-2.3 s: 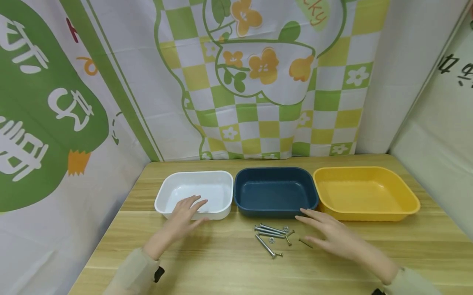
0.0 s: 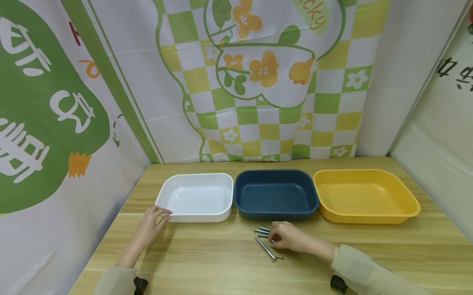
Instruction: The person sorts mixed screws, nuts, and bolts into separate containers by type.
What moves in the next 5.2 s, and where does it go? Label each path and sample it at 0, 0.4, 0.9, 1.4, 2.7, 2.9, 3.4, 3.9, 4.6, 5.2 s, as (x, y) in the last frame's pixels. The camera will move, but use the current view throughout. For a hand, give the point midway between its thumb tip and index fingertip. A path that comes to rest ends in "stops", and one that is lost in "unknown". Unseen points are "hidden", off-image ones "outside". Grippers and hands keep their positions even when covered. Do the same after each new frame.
small silver nut: (272, 242) (266, 237) (253, 231) (239, 221) (191, 200) stops
right hand: (274, 242) (268, 237) (254, 230) (240, 221) (225, 204) (230, 205) (243, 210) (256, 218) (275, 228) (284, 229)

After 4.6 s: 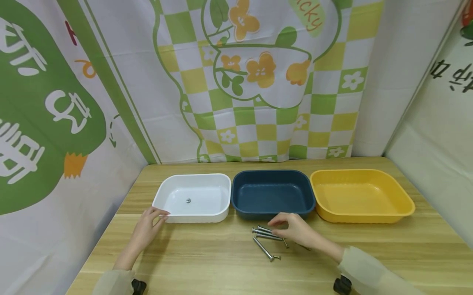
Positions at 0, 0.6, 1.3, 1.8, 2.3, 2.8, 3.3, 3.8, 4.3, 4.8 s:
small silver nut: hidden (283, 230) (284, 230) (284, 230) (283, 230) (284, 230) (283, 231) (279, 231) (269, 231) (255, 229)
right hand: (272, 228) (281, 229) (285, 230) (285, 229) (285, 230) (286, 230) (286, 229) (281, 230) (272, 230) (259, 228)

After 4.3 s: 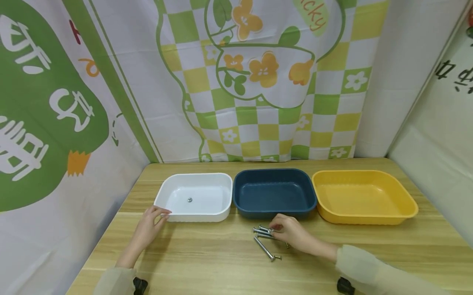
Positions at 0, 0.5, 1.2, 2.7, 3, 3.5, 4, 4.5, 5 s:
small silver nut: (271, 231) (257, 229) (235, 220) (218, 207) (224, 204) stops
left hand: (174, 214) (174, 214) (174, 214) (174, 214) (174, 214) (175, 213) (184, 207) (203, 202) (223, 201)
right hand: (273, 230) (260, 228) (238, 220) (220, 206) (220, 205) (223, 208) (234, 212) (250, 217) (260, 226)

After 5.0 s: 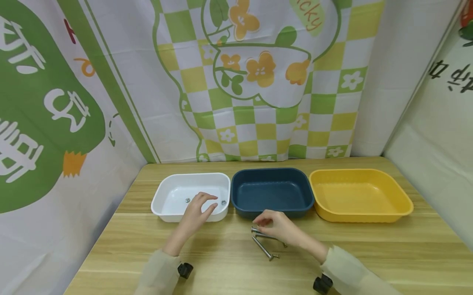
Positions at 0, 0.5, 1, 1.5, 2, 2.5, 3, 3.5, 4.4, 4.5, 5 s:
long silver bolt: (262, 247) (262, 247) (262, 247) (263, 248) (262, 248) (263, 248) (262, 246) (262, 239) (267, 221) (268, 218) (271, 209)
left hand: (221, 200) (238, 202) (246, 205) (247, 207) stops
right hand: (258, 225) (265, 239) (266, 244) (265, 248) (263, 249) (262, 248) (263, 246) (264, 237) (270, 220) (270, 217) (274, 209)

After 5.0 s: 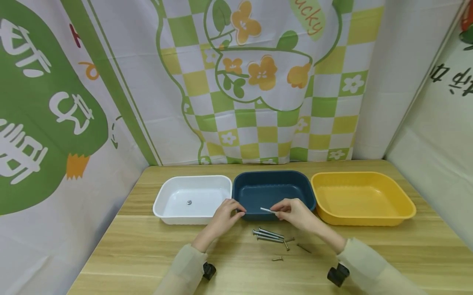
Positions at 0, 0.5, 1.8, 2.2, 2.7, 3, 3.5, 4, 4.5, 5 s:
long silver bolt: (273, 211) (276, 206) (279, 200) (277, 208) stops
right hand: (276, 211) (279, 205) (282, 198) (282, 197) (280, 200) (278, 204) (277, 214) (277, 225) (277, 229) (278, 231)

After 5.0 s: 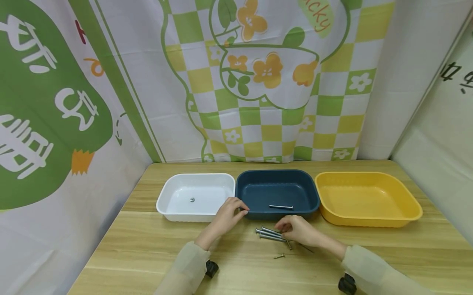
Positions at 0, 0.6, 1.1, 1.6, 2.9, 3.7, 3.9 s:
long silver bolt: (274, 232) (274, 232) (274, 232) (275, 231) (277, 227) (278, 221) (278, 220)
right hand: (281, 231) (281, 231) (282, 232) (282, 230) (285, 227) (286, 222) (286, 220)

